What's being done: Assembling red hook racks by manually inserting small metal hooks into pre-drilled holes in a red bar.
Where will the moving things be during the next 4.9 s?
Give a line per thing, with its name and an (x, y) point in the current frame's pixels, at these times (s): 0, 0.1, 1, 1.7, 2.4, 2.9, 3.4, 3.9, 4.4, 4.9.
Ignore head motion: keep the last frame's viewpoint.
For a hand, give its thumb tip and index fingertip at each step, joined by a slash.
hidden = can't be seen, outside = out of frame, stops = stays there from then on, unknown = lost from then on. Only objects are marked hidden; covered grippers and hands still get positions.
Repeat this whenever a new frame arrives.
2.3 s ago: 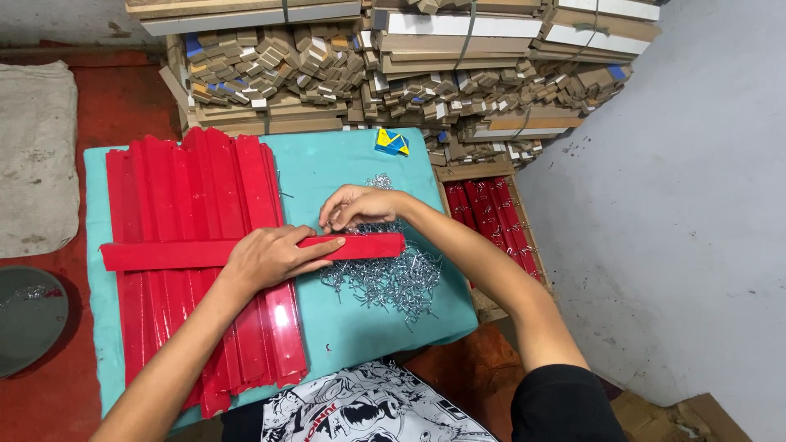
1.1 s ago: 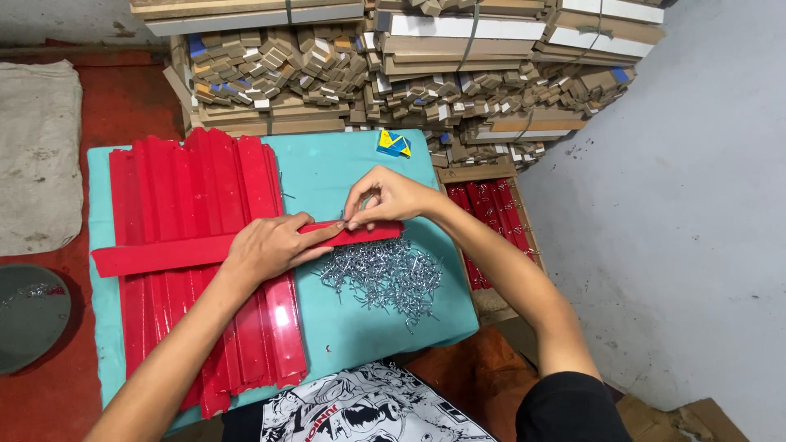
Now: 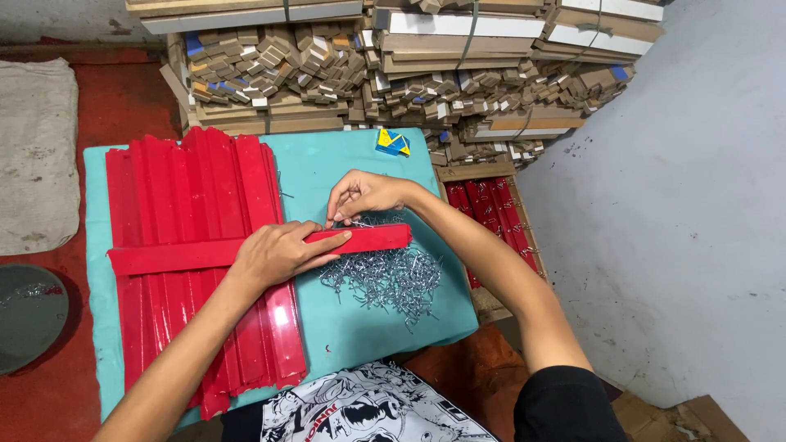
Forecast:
red bar: (260, 250) (259, 250) (255, 248) (249, 252) (251, 248) (332, 223) (352, 227) (357, 232) (357, 239) (355, 241)
metal wire hook: (329, 226) (334, 226) (365, 218) hidden hidden hidden hidden hidden hidden hidden
left hand: (333, 257)/(341, 241) (331, 258)/(339, 242) (329, 254)/(330, 239) (324, 253)/(328, 237) (327, 248)/(336, 229) (276, 245)/(277, 213) (279, 256)/(279, 226) (290, 249)/(283, 231) (296, 251)/(288, 233) (296, 253)/(287, 235)
right hand: (333, 222)/(324, 216) (337, 218)/(327, 220) (374, 216)/(368, 216) (398, 241)/(398, 238) (362, 242)/(347, 218) (431, 218)/(420, 199) (446, 221)/(437, 206) (451, 211)/(443, 205) (383, 183)/(379, 181) (368, 184)/(369, 184)

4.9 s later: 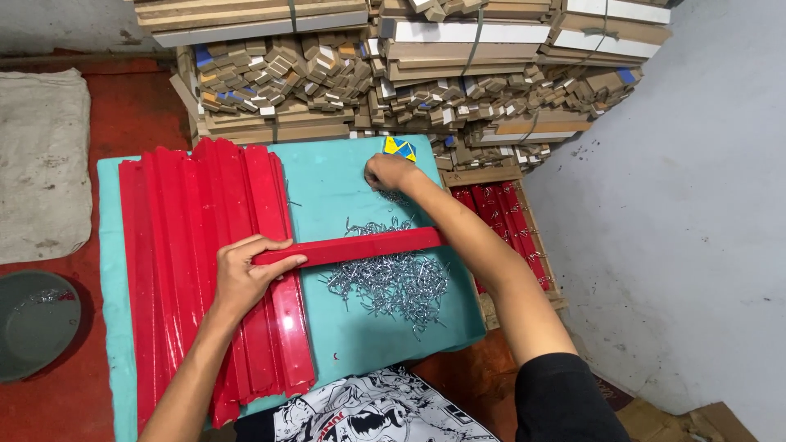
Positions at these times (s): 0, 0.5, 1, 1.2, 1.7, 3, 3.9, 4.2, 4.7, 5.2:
red bar: (360, 247) (362, 246) (370, 241) (373, 243) (380, 242) (383, 235) (387, 236) (386, 235) (392, 238) (392, 239)
left hand: (302, 259)/(293, 242) (302, 259)/(293, 242) (302, 255)/(289, 240) (305, 255)/(293, 240) (310, 253)/(296, 241) (312, 243)/(299, 231) (317, 245)/(303, 232) (323, 248)/(311, 237) (317, 247)/(303, 231) (318, 247)/(304, 233)
right hand: (373, 189)/(374, 189) (373, 185)/(377, 182) (320, 220)/(311, 221) (305, 239)/(298, 237) (308, 235)/(302, 238) (324, 227)/(301, 218) (312, 235)/(312, 238) (319, 237)/(323, 238) (320, 228)/(306, 226) (317, 235)/(307, 232)

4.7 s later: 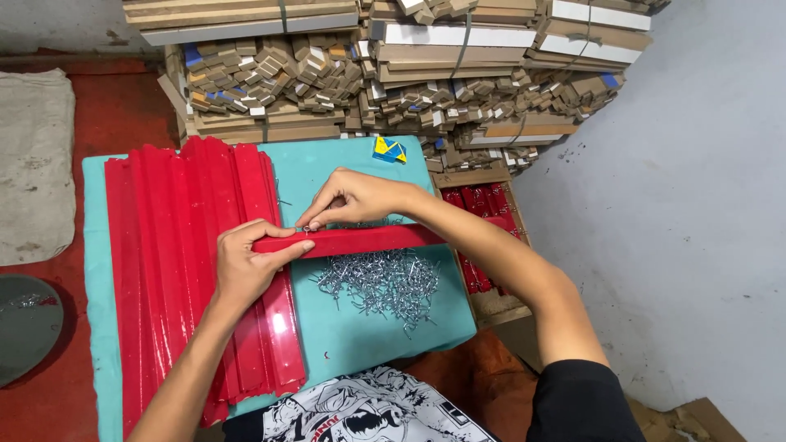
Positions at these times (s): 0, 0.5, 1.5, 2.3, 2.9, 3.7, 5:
red bar: (383, 237) (383, 237) (382, 230) (372, 220) (382, 229) (375, 222) (383, 234)
right hand: (312, 226)/(297, 225) (308, 233)/(298, 231) (305, 219)/(289, 220) (301, 226)/(302, 229) (307, 222)/(293, 224) (304, 222)/(307, 225) (312, 228)/(326, 229)

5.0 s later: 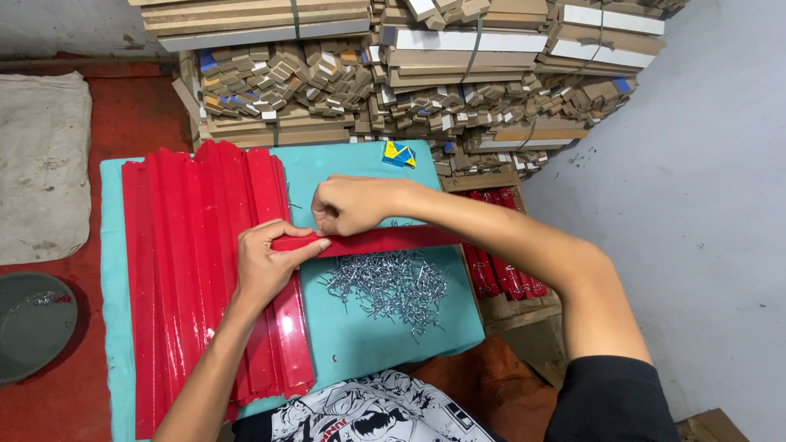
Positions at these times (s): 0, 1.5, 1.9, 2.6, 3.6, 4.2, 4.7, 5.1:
red bar: (393, 238) (341, 197) (339, 194) (351, 200) (361, 204) (384, 220) (393, 224) (395, 226)
small metal screw eye: (318, 233) (271, 204) (267, 204) (276, 210) (287, 211) (310, 223) (319, 224) (320, 225)
metal wire hook: hidden hidden hidden (393, 226) (368, 236) (343, 207) (329, 220) (328, 220)
left hand: (325, 242)/(312, 229) (273, 219)/(257, 206) (272, 217)/(254, 206) (281, 224)/(264, 212) (291, 226)/(273, 212) (305, 234)/(276, 233) (314, 235)/(282, 234) (316, 236)/(284, 235)
right hand: (322, 232)/(336, 232) (395, 230)/(412, 242) (417, 228)/(400, 222) (392, 221)/(389, 222) (373, 238)/(365, 237) (348, 202)/(344, 203) (342, 214)/(334, 217) (339, 215)/(333, 218)

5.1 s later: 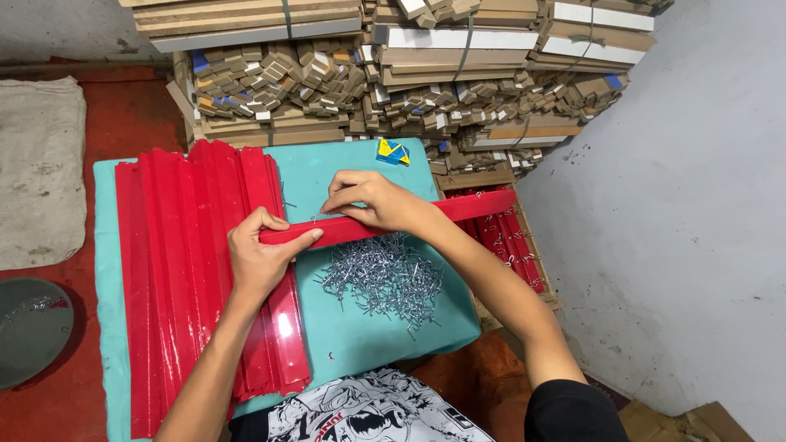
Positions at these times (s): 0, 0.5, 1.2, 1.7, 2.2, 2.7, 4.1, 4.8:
red bar: (388, 221) (383, 217) (386, 221) (389, 220) (395, 240) (386, 222) (376, 213) (386, 227)
metal wire hook: (321, 215) (331, 213) (327, 216) (311, 221) (296, 227) (323, 212) (318, 226) (316, 210)
left hand: (309, 232)/(277, 232) (306, 231)/(275, 231) (309, 234)/(277, 234) (313, 231)/(286, 232) (324, 243)/(289, 239) (304, 232)/(268, 233) (305, 228)/(269, 230) (310, 238)/(274, 239)
right hand: (332, 210)/(326, 213) (341, 213)/(340, 218) (341, 215)/(343, 220) (320, 240)/(314, 243) (301, 226)/(289, 207) (343, 208)/(326, 196) (325, 242)/(311, 225) (310, 205)/(304, 184)

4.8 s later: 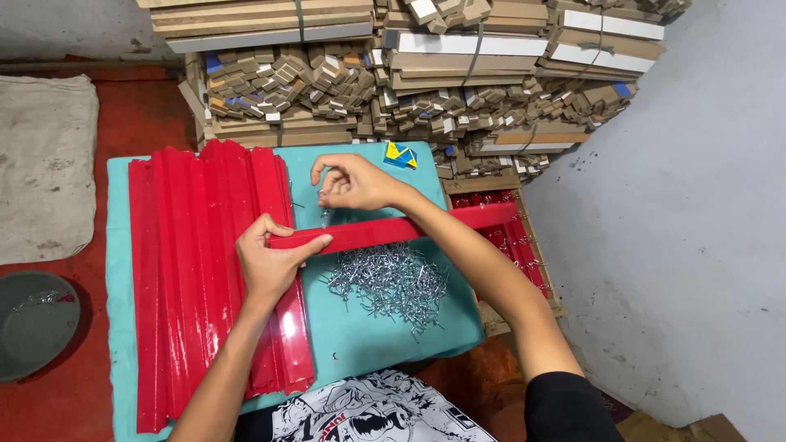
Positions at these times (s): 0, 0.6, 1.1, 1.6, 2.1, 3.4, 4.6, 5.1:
red bar: (393, 230) (392, 223) (389, 226) (395, 225) (384, 224) (402, 244) (404, 247) (392, 234)
metal wire hook: (324, 211) (310, 235) (324, 211) (326, 211) (328, 211) (318, 256) (330, 228) (334, 223)
left hand: (318, 238)/(282, 239) (313, 235)/(284, 234) (316, 234)/(278, 235) (321, 234)/(293, 233) (317, 233)/(280, 235) (332, 245)/(302, 239) (332, 250)/(290, 242) (317, 241)/(273, 239)
right hand: (318, 206)/(313, 186) (312, 249)/(303, 235) (322, 203)/(317, 187) (323, 256)/(317, 246) (332, 205)/(325, 186) (316, 264)/(311, 249) (314, 218)/(300, 221) (345, 226)/(341, 216)

